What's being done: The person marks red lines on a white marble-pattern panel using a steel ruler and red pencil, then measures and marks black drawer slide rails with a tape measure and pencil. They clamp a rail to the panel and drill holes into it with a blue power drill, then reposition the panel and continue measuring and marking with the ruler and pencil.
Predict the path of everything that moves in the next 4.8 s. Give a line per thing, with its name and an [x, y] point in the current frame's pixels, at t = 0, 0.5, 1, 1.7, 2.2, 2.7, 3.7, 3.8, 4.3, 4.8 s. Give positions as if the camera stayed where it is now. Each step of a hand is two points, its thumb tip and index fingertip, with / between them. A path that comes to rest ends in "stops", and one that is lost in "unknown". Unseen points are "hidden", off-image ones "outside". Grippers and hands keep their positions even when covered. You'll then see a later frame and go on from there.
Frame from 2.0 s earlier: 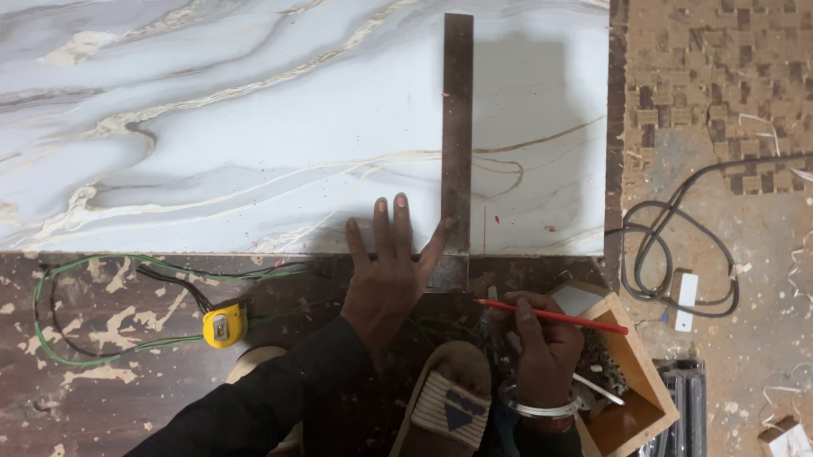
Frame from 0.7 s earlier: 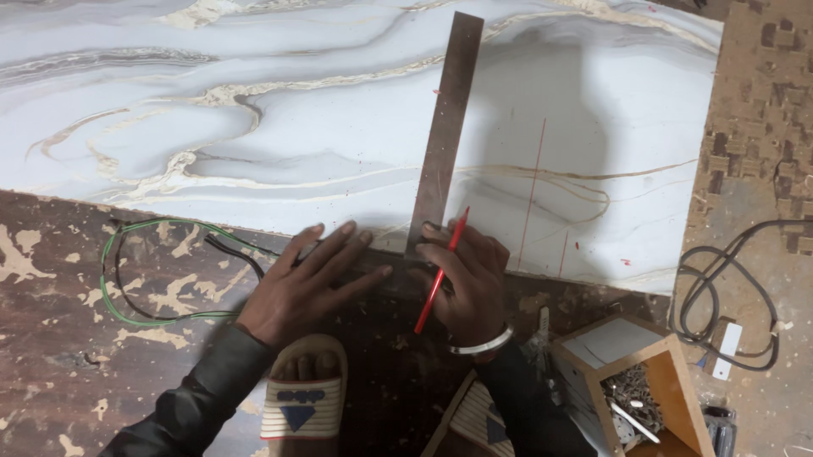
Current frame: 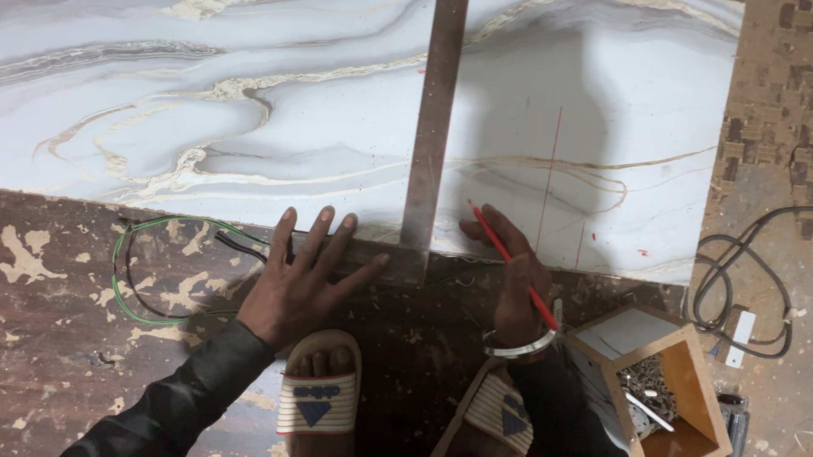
steel try square ruler: [431, 146] [433, 149] [431, 153] [433, 149] [430, 132] [410, 128] [415, 120] [416, 122] [417, 137] [414, 143]
red pencil: [513, 265] [507, 276] [503, 268] [499, 311] [502, 269] [486, 253] [482, 238] [483, 231] [503, 112] [507, 53]
left hand: [330, 273]/[383, 255] [334, 277]/[384, 256] [343, 292]/[383, 260] [344, 293]/[386, 261] [302, 256]/[375, 240] [287, 250]/[361, 238] [288, 244]/[366, 229] [290, 245]/[368, 230] [304, 256]/[370, 236] [313, 273]/[368, 239]
right hand: [526, 258]/[491, 212] [500, 254]/[466, 249] [489, 242]/[465, 241] [482, 294]/[461, 296] [492, 250]/[462, 246] [470, 234]/[447, 229] [446, 235]/[440, 223] [446, 229]/[441, 219] [471, 111]/[464, 103] [476, 45]/[468, 44]

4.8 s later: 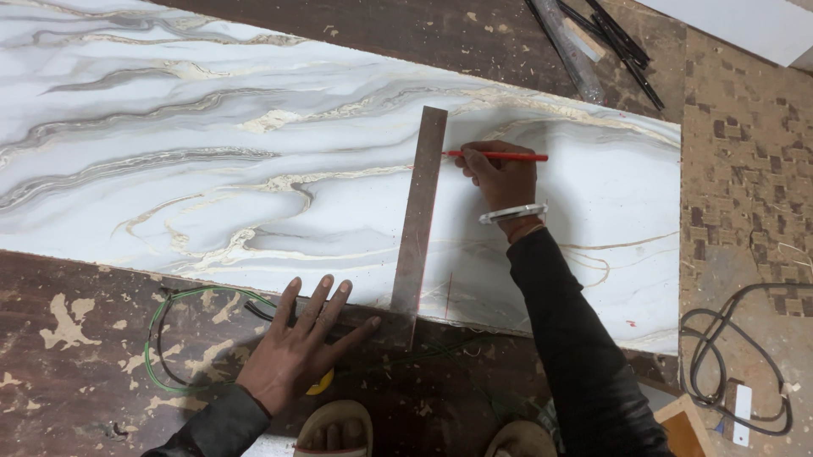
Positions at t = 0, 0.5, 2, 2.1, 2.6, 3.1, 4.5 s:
steel try square ruler: [418, 228] [419, 224] [377, 214] [377, 212] [376, 213] [377, 220] [374, 210]
red pencil: [495, 156] [492, 397] [445, 311] [446, 313] [448, 314] [463, 207] [459, 402]
left hand: [319, 350]/[375, 316] [313, 330]/[378, 316] [280, 328]/[338, 309] [278, 323]/[338, 308] [270, 328]/[337, 313] [276, 341]/[337, 316] [268, 316]/[334, 299]
right hand: [469, 150]/[463, 149] [462, 412]/[452, 405] [417, 309]/[407, 300] [417, 309]/[408, 300] [418, 313]/[410, 304] [436, 207]/[429, 201] [432, 403]/[425, 392]

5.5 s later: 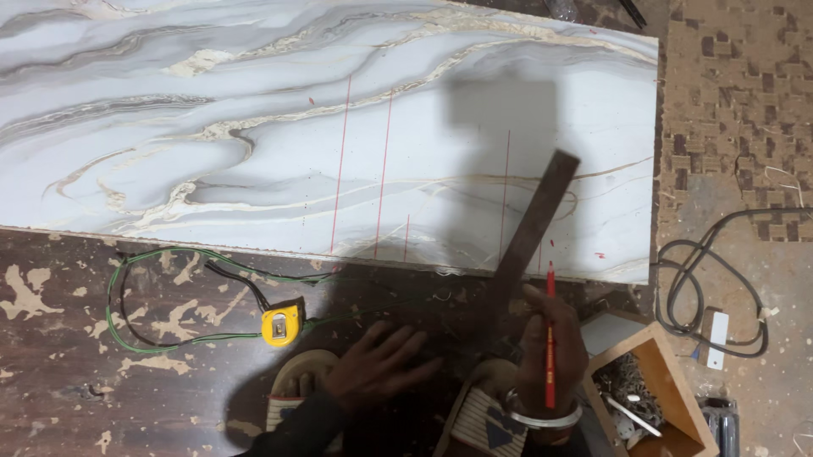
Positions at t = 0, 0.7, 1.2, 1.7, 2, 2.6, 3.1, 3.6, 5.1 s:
steel try square ruler: [518, 254] [600, 291] stops
red pencil: [550, 335] [519, 311] [603, 314] [549, 312] [539, 289] [519, 317] [533, 281] [526, 308] [569, 299]
white marble-pattern panel: [318, 129] [318, 129] [318, 129] [318, 129] [318, 129] [318, 129] [346, 144] [342, 140] [350, 142]
left hand: [408, 376]/[436, 357] [409, 372]/[427, 358] [402, 386]/[433, 351] [393, 381]/[417, 359] [406, 398]/[424, 364] [453, 317]/[472, 279] [470, 343]/[483, 283] [487, 363]/[487, 261] [497, 372]/[524, 281]
right hand: [538, 316]/[535, 293] [505, 294]/[503, 273] [558, 302]/[614, 274] [522, 300]/[557, 272] [501, 284]/[546, 251] [488, 303]/[532, 266] [499, 291]/[538, 255] [500, 305]/[533, 269] [567, 286]/[583, 262]

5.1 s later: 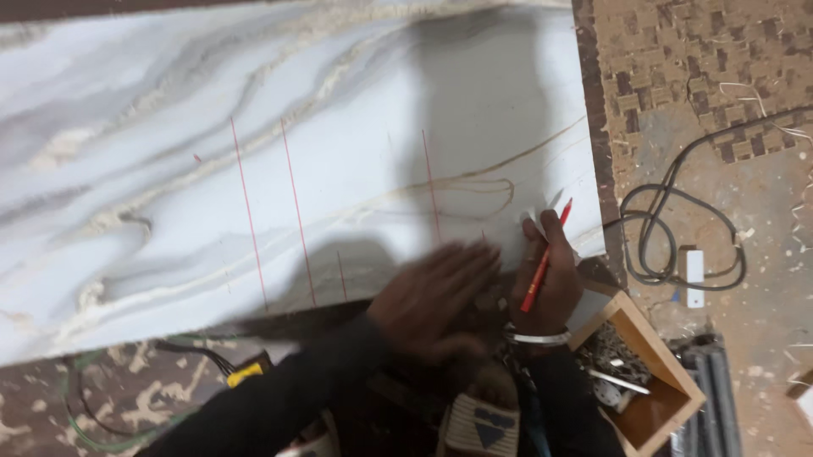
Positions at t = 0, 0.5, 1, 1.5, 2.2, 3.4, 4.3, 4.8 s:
red pencil: [546, 256] [543, 265] [533, 264] [538, 260] [539, 248] [552, 243] [538, 221] [451, 173]
white marble-pattern panel: [273, 159] [284, 160] [290, 160] [282, 155] [240, 158] [247, 156] [395, 177] [395, 177]
left hand: [487, 348]/[495, 251] [478, 358]/[489, 258] [462, 366]/[467, 266] [454, 356]/[448, 269] [495, 317]/[465, 235] [507, 331]/[504, 236] [444, 348]/[455, 307] [404, 168]/[408, 121]
right hand: [542, 244]/[553, 214] [528, 254]/[544, 225] [524, 250]/[536, 224] [524, 248]/[537, 221] [528, 232]/[535, 207] [545, 230]/[544, 204] [507, 222]/[530, 187] [426, 207]/[447, 134]

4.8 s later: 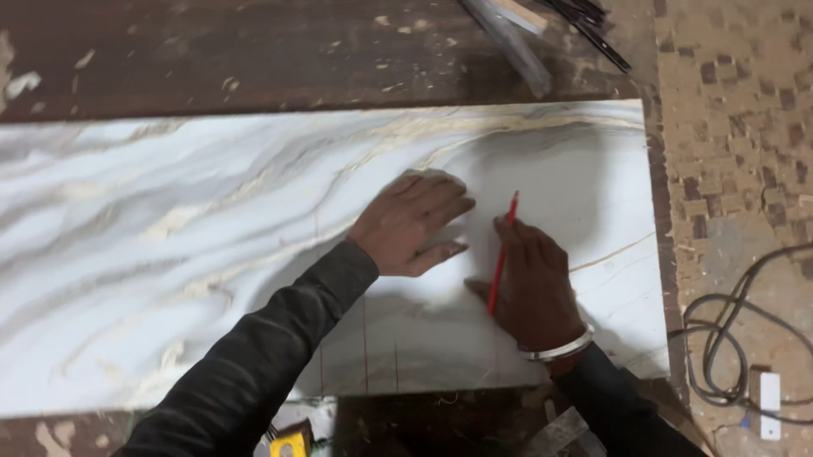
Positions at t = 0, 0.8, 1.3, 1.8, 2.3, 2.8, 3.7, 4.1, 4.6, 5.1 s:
red pencil: [503, 254] [486, 263] [533, 247] [524, 250] stops
black drawer slide rail: hidden hidden hidden outside outside outside outside outside outside [336, 376]
black drawer slide rail: hidden hidden hidden outside outside outside outside outside outside [340, 375]
clear plastic sleeve: hidden hidden hidden outside outside outside outside outside outside [346, 375]
left hand: [459, 246]/[467, 202] [411, 311]/[426, 250] [459, 283]/[483, 248] [469, 287]/[504, 251] [460, 266]/[492, 237] [439, 305]/[456, 298] [468, 378]/[518, 375] [486, 384]/[528, 379] [432, 439]/[558, 406] [349, 374]/[373, 359]
right hand: [475, 283]/[504, 218] [442, 308]/[459, 256] [457, 289]/[504, 254] [550, 372]/[660, 353] outside outside outside outside outside [344, 311]/[342, 340]

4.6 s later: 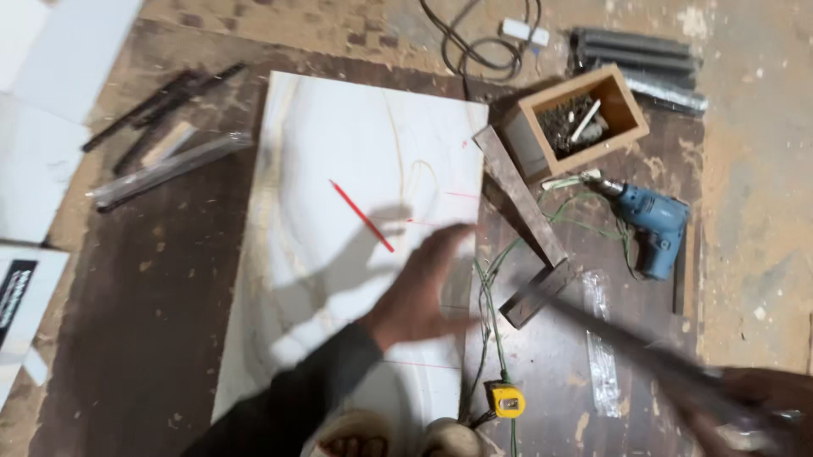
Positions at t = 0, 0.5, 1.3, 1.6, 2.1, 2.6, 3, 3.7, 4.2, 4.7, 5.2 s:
black drawer slide rail: [642, 353] [410, 405] [396, 403] [418, 380] [455, 342] [372, 328] [351, 334] [360, 320] [356, 289] [373, 298] [392, 314]
black drawer slide rail: [642, 353] [415, 398] [400, 403] [424, 375] [463, 338] [482, 351] [584, 349] [512, 291] hidden hidden hidden
clear plastic sleeve: [642, 353] [426, 385] [399, 391] [395, 361] [161, 224] [147, 215] stops
left hand: [485, 322]/[475, 225] [435, 375]/[428, 352] [415, 375]/[408, 360] [395, 366]/[382, 346] [264, 281]/[187, 251] [371, 335]/[381, 325] [372, 331]/[387, 322] [349, 274]/[358, 263] [231, 247]/[234, 234] [351, 300]/[334, 285] [350, 311]/[345, 309]
right hand: [660, 387]/[712, 368] [375, 383]/[397, 387] [357, 390]/[368, 374] [451, 373]/[442, 357] [562, 303]/[515, 271] [577, 325]/[536, 301] [539, 316]/[562, 292] [417, 319]/[423, 342] [469, 285]/[470, 271] [482, 298]/[482, 276] [500, 304]/[503, 279]

